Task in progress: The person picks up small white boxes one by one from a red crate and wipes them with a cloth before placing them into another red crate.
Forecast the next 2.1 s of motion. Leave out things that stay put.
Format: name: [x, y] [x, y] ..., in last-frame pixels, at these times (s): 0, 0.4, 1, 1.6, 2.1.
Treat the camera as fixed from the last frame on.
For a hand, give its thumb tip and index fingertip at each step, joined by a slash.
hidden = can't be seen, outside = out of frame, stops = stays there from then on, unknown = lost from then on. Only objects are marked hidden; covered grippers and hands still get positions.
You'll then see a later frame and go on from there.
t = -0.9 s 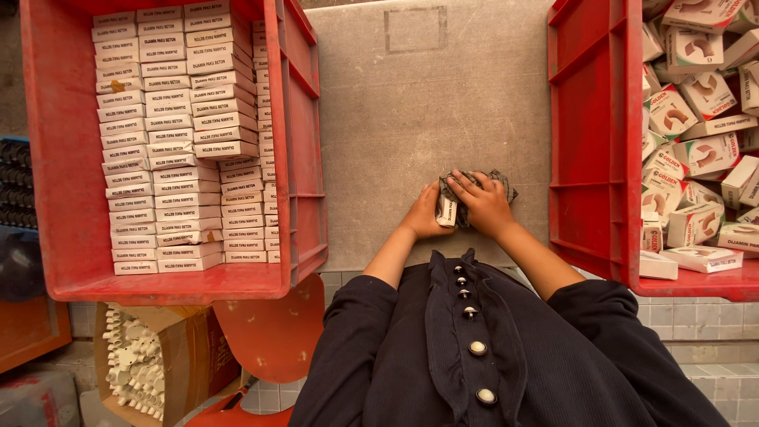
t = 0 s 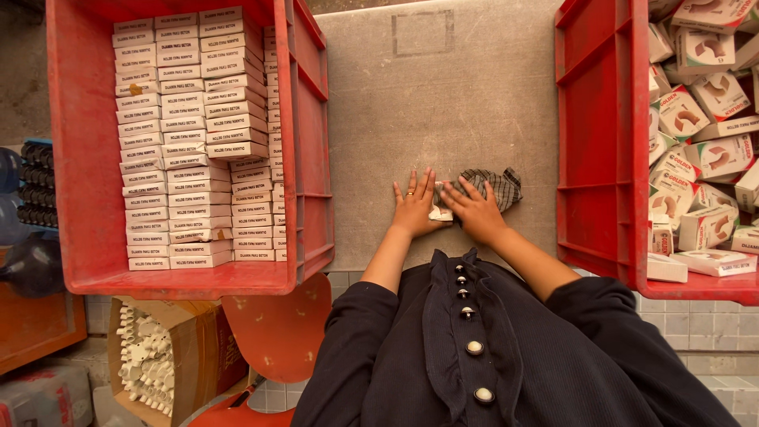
small white printed box: [441, 203] [437, 204] [433, 206] [432, 205] [416, 185]
left hand: [448, 230]/[438, 170] [453, 232]/[434, 174] [446, 230]/[429, 179] [445, 231]/[423, 175] [431, 210]/[399, 170]
right hand: [463, 215]/[435, 192] [464, 203]/[436, 177] [467, 208]/[434, 181] [456, 207]/[427, 181] [453, 209]/[458, 194]

